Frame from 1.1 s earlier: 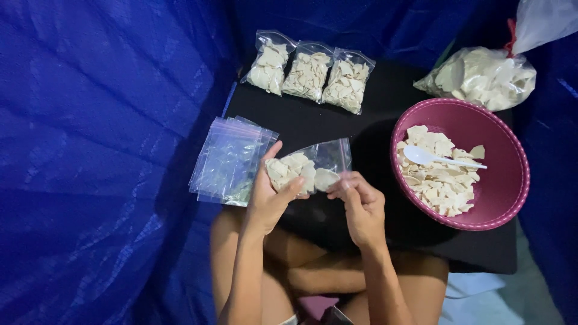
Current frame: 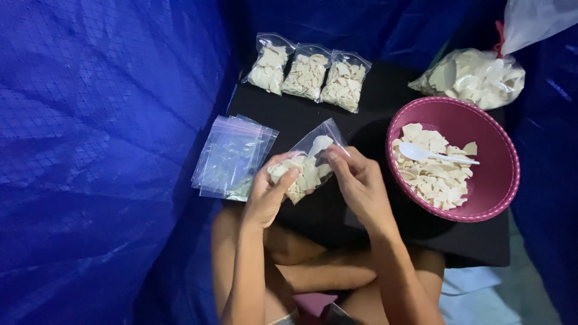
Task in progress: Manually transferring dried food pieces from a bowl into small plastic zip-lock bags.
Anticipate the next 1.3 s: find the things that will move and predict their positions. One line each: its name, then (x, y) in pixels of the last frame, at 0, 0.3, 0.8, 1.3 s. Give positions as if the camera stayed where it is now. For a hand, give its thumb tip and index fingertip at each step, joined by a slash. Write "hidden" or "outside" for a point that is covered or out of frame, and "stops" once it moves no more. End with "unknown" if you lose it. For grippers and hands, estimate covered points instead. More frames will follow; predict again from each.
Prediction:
left hand: (297, 169)/(297, 153) (300, 174)/(298, 156) (311, 179)/(309, 158) (293, 165)/(295, 152)
right hand: (328, 154)/(318, 153) (316, 149)/(313, 158) (313, 158)/(304, 151) (326, 140)/(334, 103)

